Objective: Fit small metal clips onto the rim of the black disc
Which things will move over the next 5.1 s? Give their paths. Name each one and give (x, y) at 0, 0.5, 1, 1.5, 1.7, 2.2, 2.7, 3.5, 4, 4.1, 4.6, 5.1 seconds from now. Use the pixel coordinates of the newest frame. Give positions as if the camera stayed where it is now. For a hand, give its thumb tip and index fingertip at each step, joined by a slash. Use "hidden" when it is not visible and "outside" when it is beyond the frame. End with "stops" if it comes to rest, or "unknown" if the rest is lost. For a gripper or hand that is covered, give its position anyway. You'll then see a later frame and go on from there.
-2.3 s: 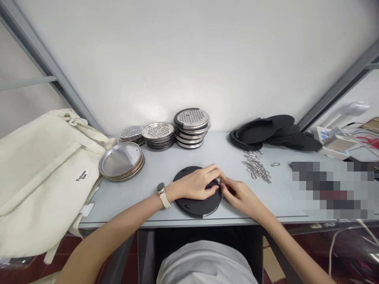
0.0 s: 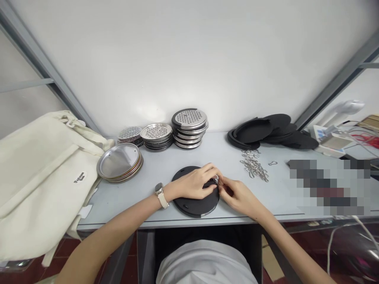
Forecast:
right hand: (220, 188)/(218, 190) (221, 186)/(219, 192) (220, 187)/(221, 193) (220, 187)/(228, 195) (220, 186)/(228, 194) (219, 186)/(225, 195) (219, 184)/(220, 192) (219, 183)/(215, 188) (219, 186)/(221, 193) stops

